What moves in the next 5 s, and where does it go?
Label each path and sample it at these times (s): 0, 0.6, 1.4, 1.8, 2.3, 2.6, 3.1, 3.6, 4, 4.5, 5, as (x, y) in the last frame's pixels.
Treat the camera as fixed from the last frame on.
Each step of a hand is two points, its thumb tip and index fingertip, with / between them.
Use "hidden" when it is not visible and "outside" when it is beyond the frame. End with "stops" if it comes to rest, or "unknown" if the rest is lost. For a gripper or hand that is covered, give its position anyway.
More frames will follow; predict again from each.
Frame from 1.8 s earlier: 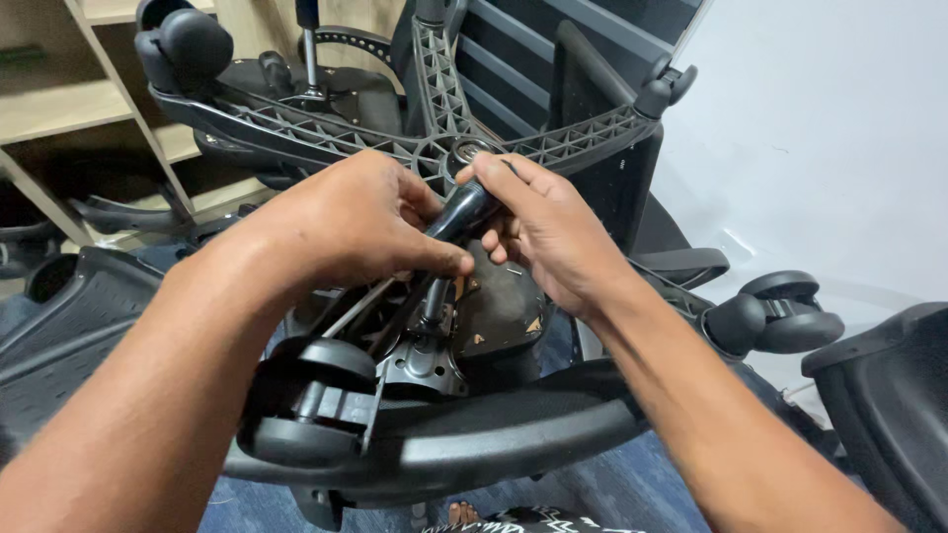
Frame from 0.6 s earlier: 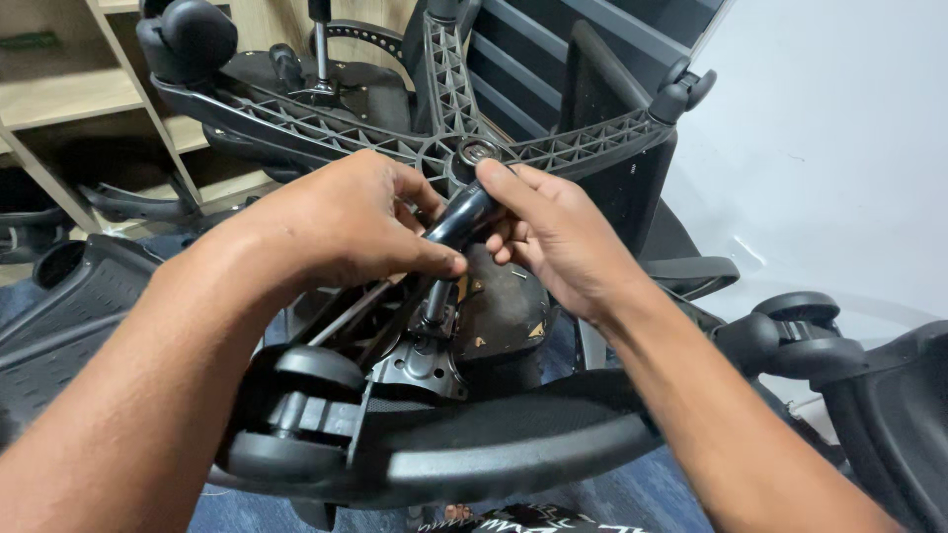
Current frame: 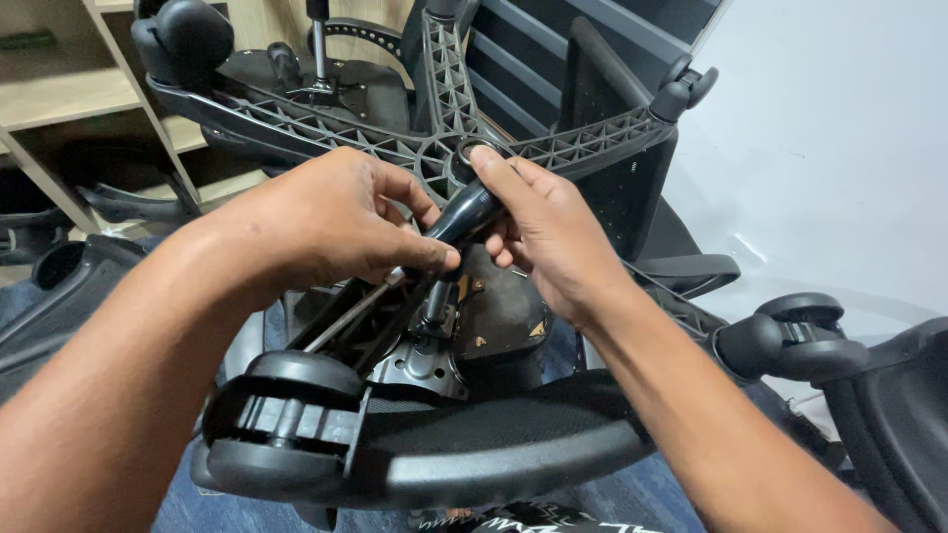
black-handled screwdriver: (437, 237) (433, 239) (443, 227) (444, 227) (446, 217) (444, 223) (449, 234) (443, 229) (451, 228) (451, 229) (450, 221)
left hand: (451, 261)/(432, 248) (449, 262)/(440, 251) (428, 237)/(440, 260) (449, 251)/(422, 241) (448, 233)/(438, 246) (444, 243)/(422, 223) (429, 259)/(414, 237) (453, 254)/(431, 222) (459, 232)/(460, 260) (452, 241)/(452, 264) (456, 240)/(442, 241)
right hand: (485, 156)/(473, 191) (479, 155)/(469, 186) (505, 143)/(465, 164) (485, 145)/(474, 192) (493, 136)/(476, 165) (497, 139)/(464, 173) (488, 157)/(481, 198) (485, 159)/(483, 193) (527, 169)/(488, 151) (523, 157)/(483, 163) (497, 147)/(473, 173)

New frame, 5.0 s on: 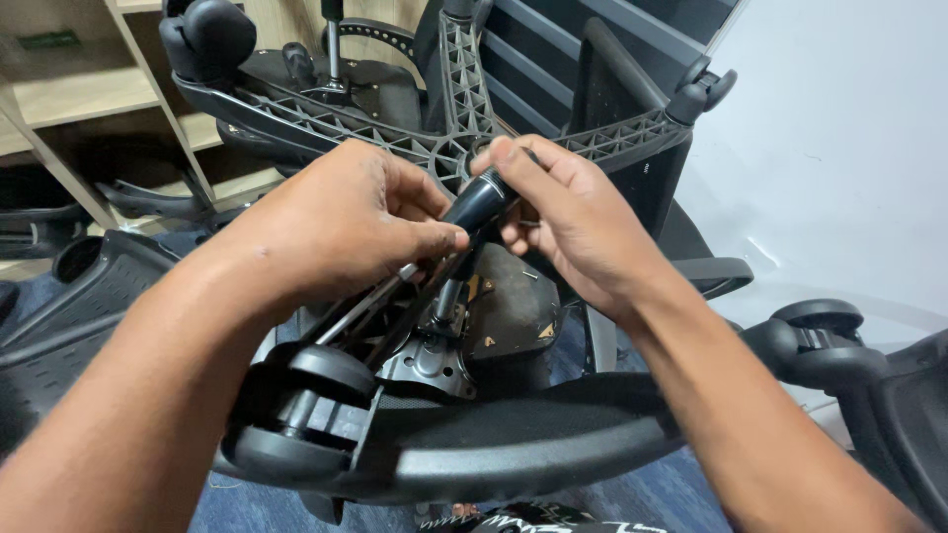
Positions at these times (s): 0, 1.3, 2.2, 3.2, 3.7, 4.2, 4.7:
left hand: (459, 241)/(445, 241) (450, 223)/(462, 259) (451, 239)/(447, 229) (452, 222)/(466, 252) (442, 248)/(457, 247) (424, 227)/(444, 240) (437, 238)/(430, 270)
right hand: (502, 146)/(477, 172) (522, 158)/(484, 150) (506, 126)/(498, 162) (524, 157)/(494, 160) (514, 151)/(508, 189) (538, 150)/(531, 210) (543, 183)/(521, 169)

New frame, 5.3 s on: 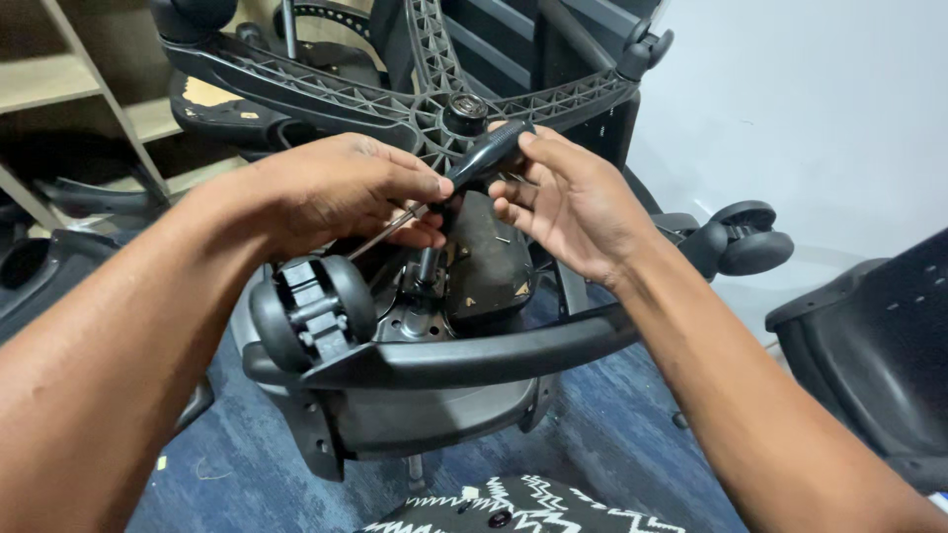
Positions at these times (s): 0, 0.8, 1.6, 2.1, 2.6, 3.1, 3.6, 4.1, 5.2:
black-handled screwdriver: (450, 182) (453, 220) (458, 216) (458, 213) (461, 203) (463, 198) (456, 204) (452, 224) (448, 202)
left hand: (448, 185)/(449, 210) (444, 227)/(436, 224) (457, 220)/(440, 224) (477, 216)/(466, 217) (464, 232)/(436, 224) (464, 212)/(444, 207) (458, 219)/(445, 215) (457, 249)/(441, 216) (444, 206)/(430, 194)
right hand: (524, 131)/(502, 142) (536, 175)/(494, 176) (545, 181)/(506, 181) (535, 134)/(512, 191) (525, 151)/(504, 187) (524, 171)/(504, 180) (526, 179)/(503, 156) (504, 189)/(486, 198) (520, 147)/(494, 146)

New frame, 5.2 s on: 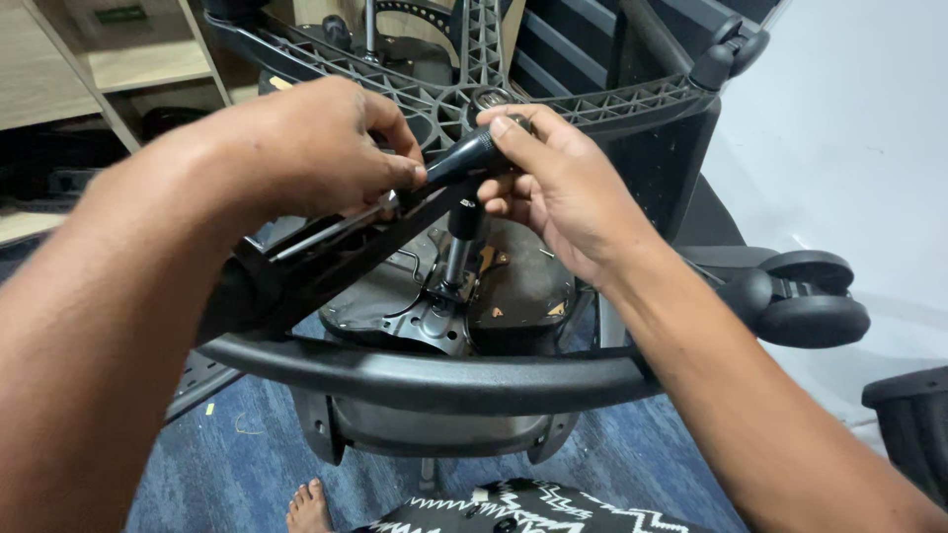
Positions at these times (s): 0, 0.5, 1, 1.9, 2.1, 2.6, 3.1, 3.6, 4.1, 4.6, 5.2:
black-handled screwdriver: (425, 179) (419, 184) (419, 192) (420, 183) (423, 183) (419, 182) (426, 187) (425, 195) (418, 196) (412, 200) (422, 199)
left hand: (418, 182)/(412, 170) (406, 194)/(401, 178) (409, 209)/(408, 191) (406, 181)/(406, 186) (434, 194)/(418, 186) (425, 203)/(415, 166) (420, 193)/(400, 154) (425, 211)/(401, 183) (416, 224)/(398, 192) (404, 231)/(396, 181) (424, 228)/(412, 177)
right hand: (502, 124)/(481, 124) (506, 140)/(487, 164) (490, 153)/(472, 145) (500, 137)/(494, 172) (504, 134)/(496, 171) (511, 141)/(491, 147) (513, 145)/(487, 154) (505, 134)/(489, 167) (497, 130)/(481, 169) (489, 136)/(478, 178) (496, 145)/(482, 185)

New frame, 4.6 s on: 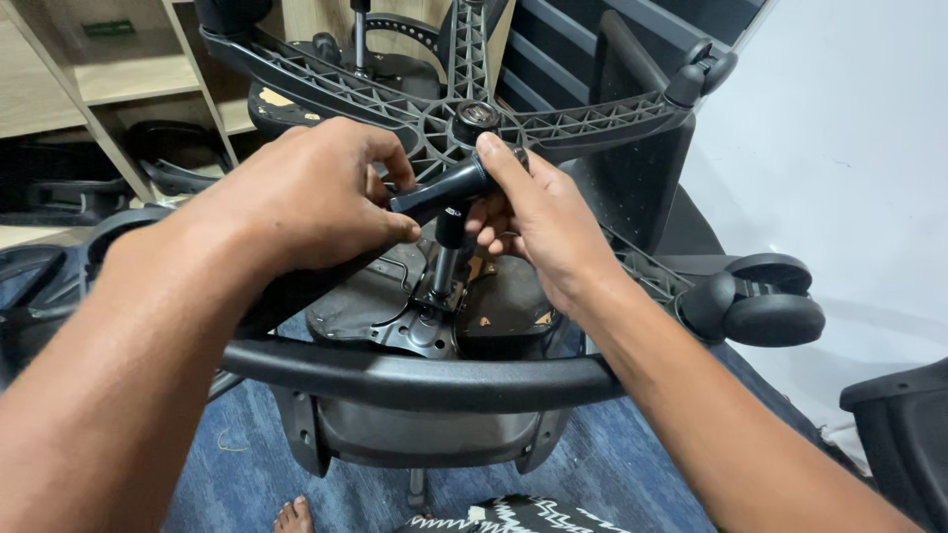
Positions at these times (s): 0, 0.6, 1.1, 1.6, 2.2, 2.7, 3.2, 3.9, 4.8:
black-handled screwdriver: (413, 206) (422, 204) (421, 197) (416, 204) (414, 191) (416, 181) (417, 183) (415, 182) (420, 191)
left hand: (406, 235)/(397, 188) (426, 232)/(413, 184) (401, 204)/(400, 191) (400, 243)/(388, 208) (384, 183)/(384, 179) (397, 190)/(389, 179) (397, 200)/(376, 191) (403, 191)/(392, 184) (406, 201)/(392, 196)
right hand: (487, 143)/(476, 184) (493, 152)/(480, 190) (483, 172)/(469, 162) (483, 172)/(473, 178) (500, 152)/(478, 139) (487, 155)/(470, 137) (491, 154)/(481, 139) (484, 165)/(475, 125) (485, 167)/(477, 130)

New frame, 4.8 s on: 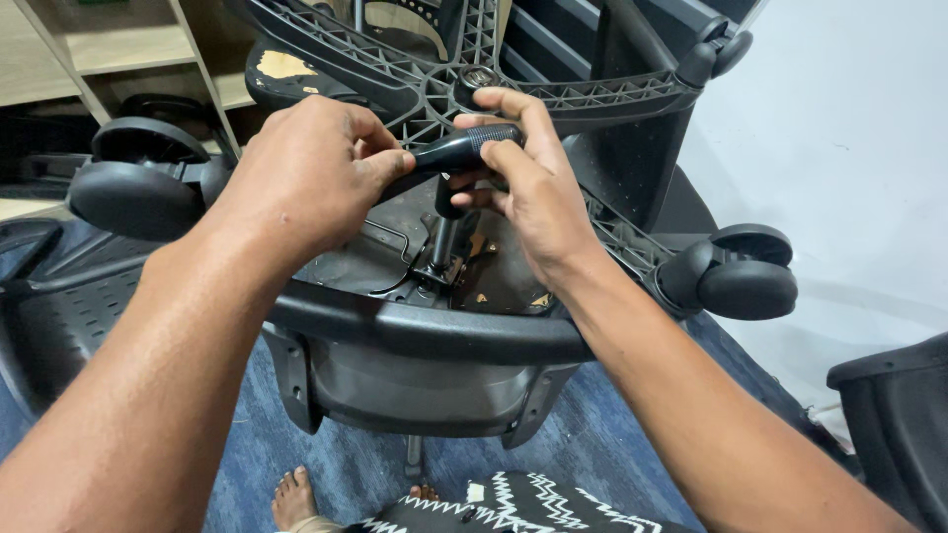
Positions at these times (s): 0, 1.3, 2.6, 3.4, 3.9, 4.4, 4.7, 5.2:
black-handled screwdriver: (416, 158) (405, 158) (405, 149) (397, 153) (391, 151) (396, 147) (401, 148) (395, 140)
left hand: (401, 167)/(388, 162) (410, 178)/(385, 148) (396, 156)/(386, 155) (405, 181)/(382, 130) (411, 176)/(388, 128) (413, 172)/(386, 130) (396, 153)/(384, 144) (399, 157)/(383, 128)
right hand: (484, 139)/(479, 100) (475, 110)/(470, 139) (486, 122)/(479, 110) (481, 106)/(458, 128) (490, 109)/(466, 92) (491, 118)/(471, 89) (500, 97)/(465, 128) (489, 102)/(467, 134)

